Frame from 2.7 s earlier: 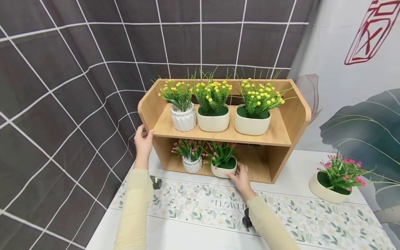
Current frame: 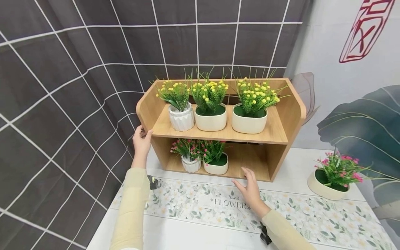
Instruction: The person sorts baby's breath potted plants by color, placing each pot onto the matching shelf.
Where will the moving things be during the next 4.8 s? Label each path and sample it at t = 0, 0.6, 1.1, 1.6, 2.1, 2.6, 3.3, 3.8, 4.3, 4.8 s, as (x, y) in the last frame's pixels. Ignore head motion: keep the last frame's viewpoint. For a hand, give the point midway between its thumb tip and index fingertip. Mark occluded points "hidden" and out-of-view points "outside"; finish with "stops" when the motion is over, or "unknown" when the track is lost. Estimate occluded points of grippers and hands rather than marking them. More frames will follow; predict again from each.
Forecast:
large cream oval pot of pink flowers: (332, 179) (332, 179) (332, 179) (332, 179) (332, 179) (332, 179) (330, 179) (330, 184) (323, 187) (315, 191)
right hand: (240, 175) (264, 187) (294, 187) (327, 191) (350, 193) (347, 187) (342, 186) (339, 190) (332, 193) (327, 198)

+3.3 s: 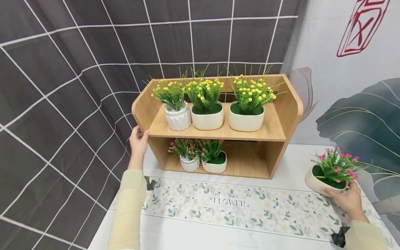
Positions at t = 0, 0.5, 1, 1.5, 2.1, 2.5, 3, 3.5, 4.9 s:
large cream oval pot of pink flowers: (330, 176) (330, 181) (323, 184) (314, 189) (296, 190) (282, 188) (262, 182) (252, 177) hidden
right hand: (342, 182) (339, 187) (332, 190) (326, 195) (309, 198) (294, 196) (274, 188) (263, 182) unknown

